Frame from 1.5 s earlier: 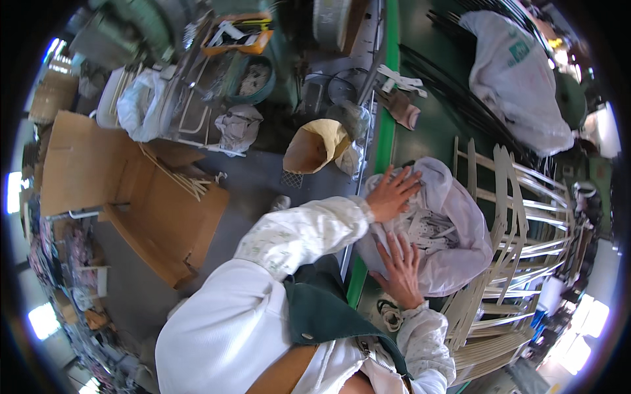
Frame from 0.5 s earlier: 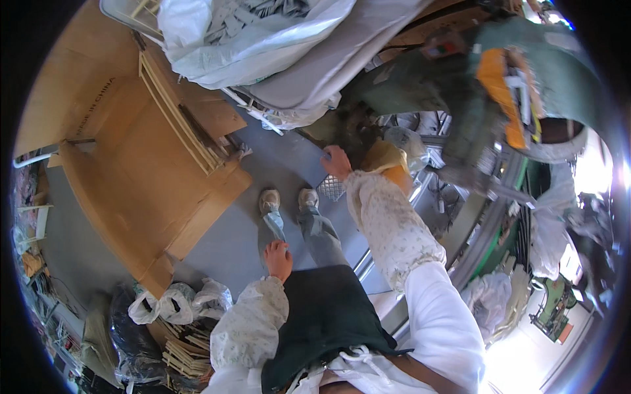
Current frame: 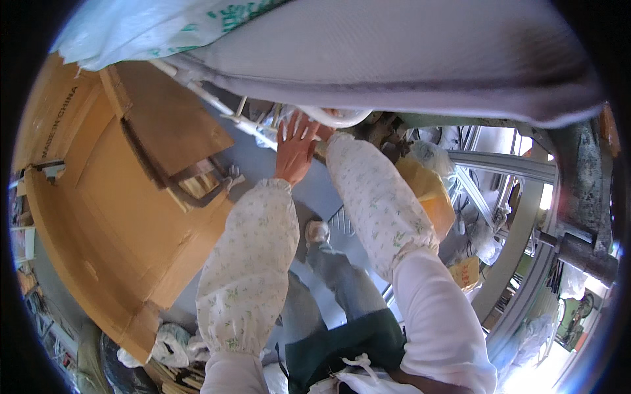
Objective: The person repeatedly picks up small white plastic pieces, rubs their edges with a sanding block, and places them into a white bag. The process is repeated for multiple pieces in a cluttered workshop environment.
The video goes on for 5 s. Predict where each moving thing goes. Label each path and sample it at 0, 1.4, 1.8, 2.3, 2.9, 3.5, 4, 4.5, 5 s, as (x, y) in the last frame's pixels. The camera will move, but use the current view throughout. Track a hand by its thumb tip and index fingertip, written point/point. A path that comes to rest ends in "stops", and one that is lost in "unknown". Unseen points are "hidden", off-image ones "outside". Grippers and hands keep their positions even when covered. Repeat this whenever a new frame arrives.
white woven sack with red print: hidden (294, 285) (277, 249) (283, 255) (283, 255) (283, 255) (283, 255) (277, 239) (340, 242)
left hand: (313, 143)/(319, 118) (266, 300)/(261, 289) (273, 235)/(265, 229) (285, 168)/(285, 163) (286, 166)/(286, 164) (287, 167)/(289, 164) (300, 198)/(302, 193) (295, 266)/(292, 254) (293, 278)/(293, 248)
right hand: (309, 115)/(321, 100) (299, 351)/(281, 339) (302, 172)/(305, 170) (294, 164)/(296, 165) (294, 168)/(298, 167) (298, 177)/(300, 173) (302, 191)/(299, 190) (351, 252)/(344, 254) (583, 224)/(579, 211)

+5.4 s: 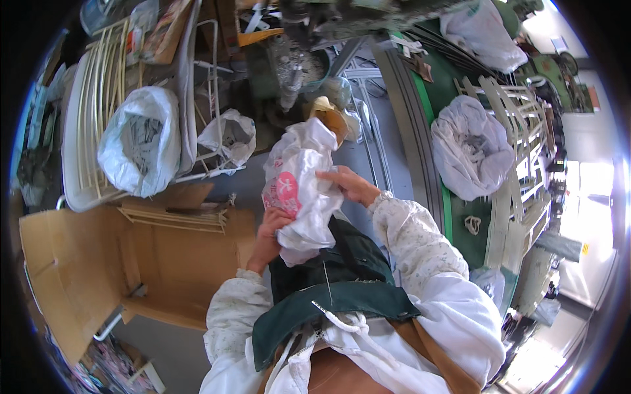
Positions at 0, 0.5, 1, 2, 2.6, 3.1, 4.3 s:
white woven sack with red print: (301, 189) (354, 151) (357, 186) (306, 146) (295, 169) (313, 201) (464, 47)
left hand: (286, 229)/(289, 219) (318, 150)/(318, 150) (337, 156)/(341, 158) (278, 171)/(278, 167) (299, 217)/(276, 193) (274, 211)/(282, 203) (458, 13)/(460, 21)
right hand: (324, 170)/(321, 168) (402, 163)/(402, 160) (391, 172)/(385, 166) (386, 162)/(386, 164) (334, 190)/(329, 191) (374, 177)/(370, 169) (516, 75)/(506, 65)

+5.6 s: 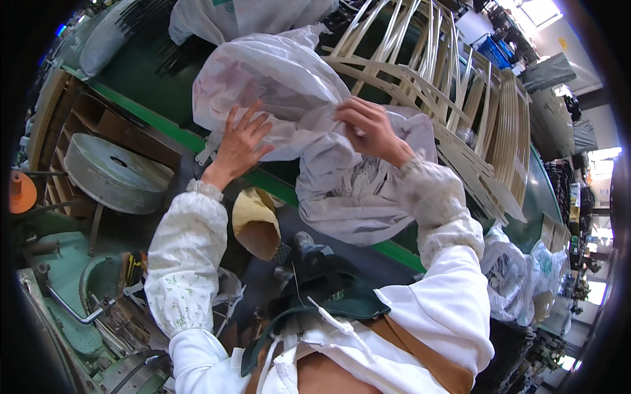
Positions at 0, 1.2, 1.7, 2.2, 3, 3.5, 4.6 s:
white woven sack with red print: (268, 94) (275, 111) stops
bunch of white rounded strips: hidden (359, 180) (361, 174) (258, 258) hidden hidden hidden
left hand: (273, 148)/(272, 127) (331, 238)/(334, 229) (346, 182)/(347, 172) (249, 263)/(252, 255) (191, 339)/(196, 331) (186, 336)/(195, 330) (194, 347)/(189, 345)
right hand: (346, 132)/(338, 127) (358, 191)/(356, 184) (366, 172)/(362, 180) (259, 266)/(261, 270) (204, 265)/(202, 256) (194, 258)/(192, 250) (193, 278)/(193, 274)

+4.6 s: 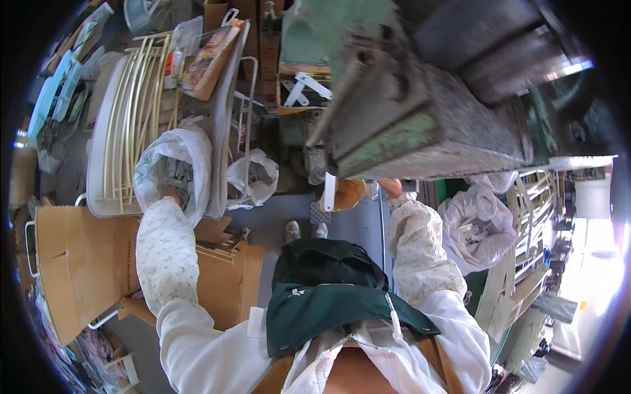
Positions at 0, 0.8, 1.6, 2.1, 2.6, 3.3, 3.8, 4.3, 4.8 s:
bunch of white rounded strips: hidden hidden (356, 204) (362, 236) (358, 208) (341, 188) (358, 183) stops
white rounded strip with holes: (329, 192) (329, 192) (329, 192) (329, 192) (329, 192) (328, 185) (339, 183) stops
stack of flat white strips: hidden (169, 191) (294, 228) (330, 231) (333, 232) (285, 184) (293, 170) (290, 172) (283, 172)
left hand: (180, 195)/(176, 188) (176, 194)/(173, 188) (291, 237)/(293, 230) (335, 247)/(347, 223) (331, 238)/(335, 243) (312, 187)/(315, 190) (320, 173)/(320, 176) (314, 178)/(314, 179) (310, 180)/(310, 179)
right hand: (367, 157)/(366, 155) (361, 159)/(353, 159) (342, 211)/(341, 188) (350, 243)/(343, 252) (340, 220)/(341, 214) (326, 192)/(324, 196) (339, 187)/(338, 196) stops

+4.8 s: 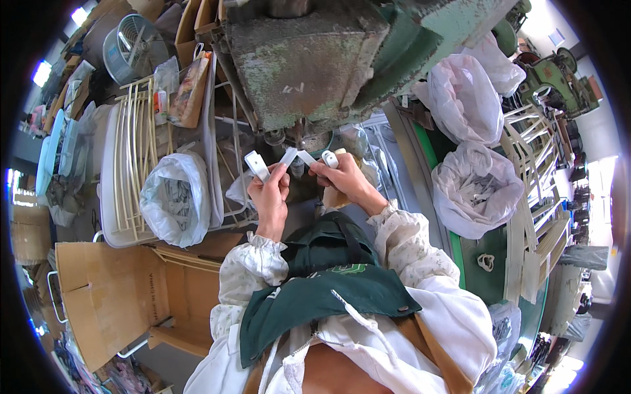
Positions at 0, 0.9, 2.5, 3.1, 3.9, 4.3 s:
bunch of white rounded strips: (330, 160) hidden (487, 136) (445, 131) (309, 152) (329, 164)
stack of flat white strips: (257, 165) (247, 204) hidden (376, 132) (277, 186) (278, 162)
white rounded strip with holes: hidden hidden hidden hidden (298, 151) (310, 160)
left hand: (282, 167)/(283, 166) (252, 205)/(264, 211) (401, 101)/(393, 102) (383, 133)/(381, 141) (290, 178)/(295, 175) (295, 151)/(296, 162)
right hand: (313, 166)/(315, 176) (447, 135)/(453, 130) (485, 129)/(484, 138) (447, 133)/(441, 127) (299, 149)/(306, 151) (320, 143)/(315, 150)

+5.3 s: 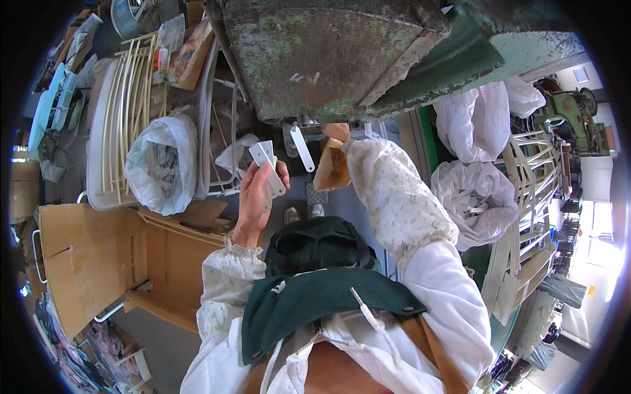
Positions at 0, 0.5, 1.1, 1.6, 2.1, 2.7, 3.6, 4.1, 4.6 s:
stack of flat white strips: (266, 165) (258, 173) (261, 172) (254, 150) (274, 136) (259, 142) (243, 157) (251, 145) (261, 152)
flat white strip with holes: hidden hidden (273, 187) (271, 167) (287, 149) (287, 141) hidden hidden hidden
left hand: (266, 164)/(277, 163) (264, 173)/(271, 164) (268, 172)/(277, 168) (267, 155)/(274, 151) (292, 132)/(294, 132) (276, 149)/(279, 154) (254, 164)/(266, 166) (262, 152)/(275, 155) (273, 152)/(288, 148)
right hand: (315, 118)/(316, 117) (327, 117)/(327, 118) (325, 121)/(325, 123) (301, 128)/(300, 121) (314, 126)/(315, 127) (307, 156)/(308, 164) (486, 124)/(484, 131) (308, 137)/(309, 133) (326, 116)/(328, 105)

